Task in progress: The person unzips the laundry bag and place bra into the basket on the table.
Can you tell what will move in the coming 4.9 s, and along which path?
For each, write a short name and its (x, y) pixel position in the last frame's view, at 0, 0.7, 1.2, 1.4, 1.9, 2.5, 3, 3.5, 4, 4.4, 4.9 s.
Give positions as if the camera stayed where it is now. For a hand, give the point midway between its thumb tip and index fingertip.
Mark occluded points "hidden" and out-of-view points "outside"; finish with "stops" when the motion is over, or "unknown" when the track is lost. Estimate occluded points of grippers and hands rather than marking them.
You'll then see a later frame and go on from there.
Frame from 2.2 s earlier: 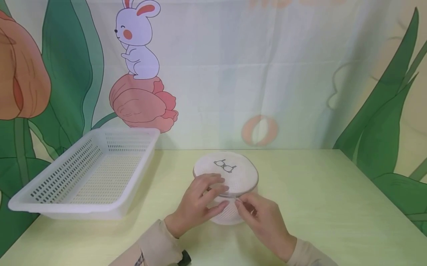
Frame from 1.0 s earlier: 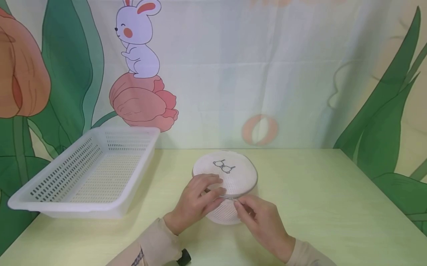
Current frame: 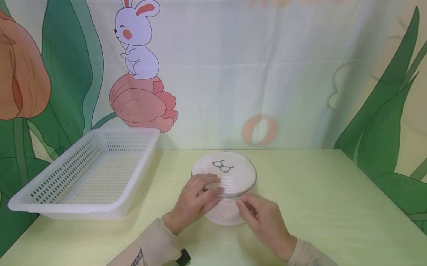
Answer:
left hand: (221, 189) (219, 187) (218, 186) (218, 186) (217, 185) (215, 184) (213, 182) (211, 181) (210, 180) (208, 179) (206, 177)
right hand: (236, 199) (237, 197) (238, 197) (238, 196) (238, 196) (239, 195) (240, 194) stops

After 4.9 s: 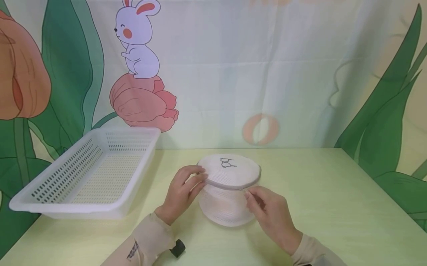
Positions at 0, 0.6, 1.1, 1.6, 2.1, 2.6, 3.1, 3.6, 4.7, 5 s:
left hand: (207, 176) (206, 175) (206, 175) (208, 176) (219, 183) (228, 188) (227, 189) (225, 190) (223, 188) (221, 187)
right hand: (243, 191) (244, 189) (244, 189) (244, 190) (242, 193) (239, 196) stops

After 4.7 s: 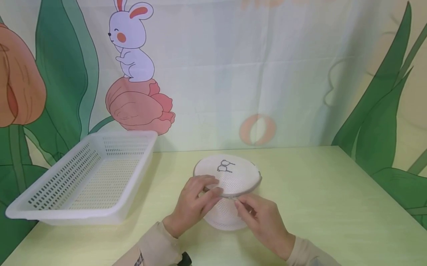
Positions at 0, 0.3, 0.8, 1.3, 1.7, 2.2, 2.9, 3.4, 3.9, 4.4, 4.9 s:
left hand: (220, 189) (219, 188) (217, 187) (215, 185) (214, 185) (212, 183) (211, 182) (209, 181) (208, 180) stops
right hand: (235, 199) (236, 198) (236, 198) (237, 196) (237, 195) (239, 194) stops

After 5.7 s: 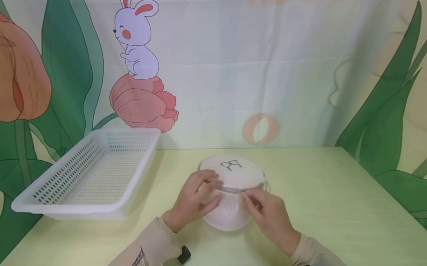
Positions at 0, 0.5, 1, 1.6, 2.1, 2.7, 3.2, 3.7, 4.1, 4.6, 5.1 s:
left hand: (221, 185) (224, 187) (223, 187) (221, 187) (220, 187) (219, 186) (218, 184) (216, 183) (214, 181) stops

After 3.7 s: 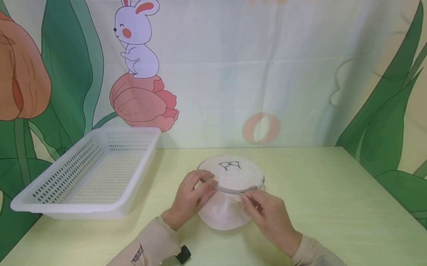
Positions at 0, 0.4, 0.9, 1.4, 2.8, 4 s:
left hand: (216, 182) (214, 181) (213, 180) (212, 179) (217, 180) (201, 169)
right hand: (241, 195) (242, 194) (243, 194) (245, 192) (251, 185) (260, 182)

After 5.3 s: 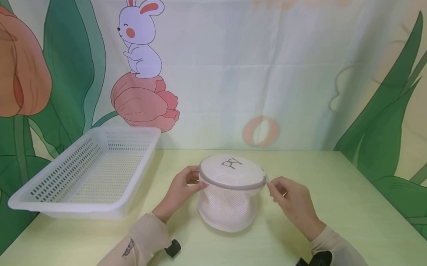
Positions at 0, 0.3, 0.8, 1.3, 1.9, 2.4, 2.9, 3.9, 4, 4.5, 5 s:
right hand: (264, 183) (266, 183) (267, 183) (270, 181) (249, 181) (233, 181) (231, 183) (233, 186) (234, 186) (238, 179) (254, 170)

